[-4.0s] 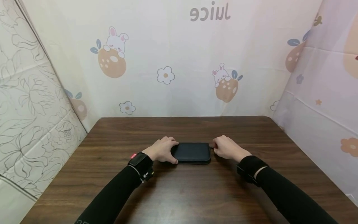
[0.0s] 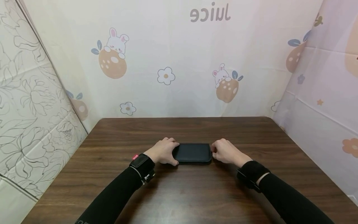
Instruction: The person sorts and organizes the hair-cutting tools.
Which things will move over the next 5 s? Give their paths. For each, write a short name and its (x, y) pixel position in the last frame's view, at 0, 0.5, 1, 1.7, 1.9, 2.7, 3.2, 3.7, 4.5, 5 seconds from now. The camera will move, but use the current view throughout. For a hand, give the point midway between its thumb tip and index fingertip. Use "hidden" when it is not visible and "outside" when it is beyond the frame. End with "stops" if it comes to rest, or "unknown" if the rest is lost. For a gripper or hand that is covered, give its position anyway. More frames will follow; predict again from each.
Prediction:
right hand: (219, 154) (220, 156) (221, 159) (221, 159) (221, 159) (221, 161) stops

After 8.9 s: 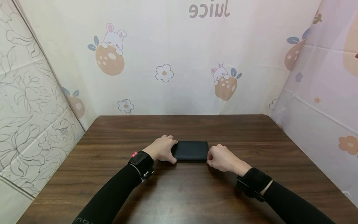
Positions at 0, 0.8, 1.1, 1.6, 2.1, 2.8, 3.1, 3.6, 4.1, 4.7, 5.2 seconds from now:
right hand: (214, 163) (214, 164) (214, 164) (209, 164) (207, 165) (206, 165) stops

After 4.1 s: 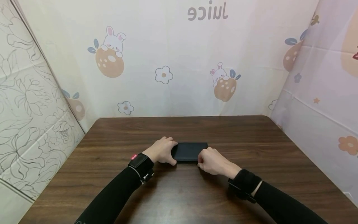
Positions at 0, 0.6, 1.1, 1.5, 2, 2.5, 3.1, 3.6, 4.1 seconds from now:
right hand: (204, 166) (204, 166) (203, 166) (202, 166) (199, 166) stops

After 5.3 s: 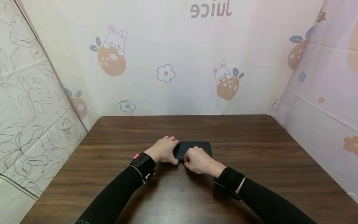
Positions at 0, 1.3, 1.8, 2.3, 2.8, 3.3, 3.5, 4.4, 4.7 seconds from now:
left hand: (184, 153) (187, 155) (184, 160) (188, 165) stops
right hand: (190, 166) (195, 167) (196, 170) (195, 170) (195, 170) (196, 158) (196, 154) (199, 153) (200, 154)

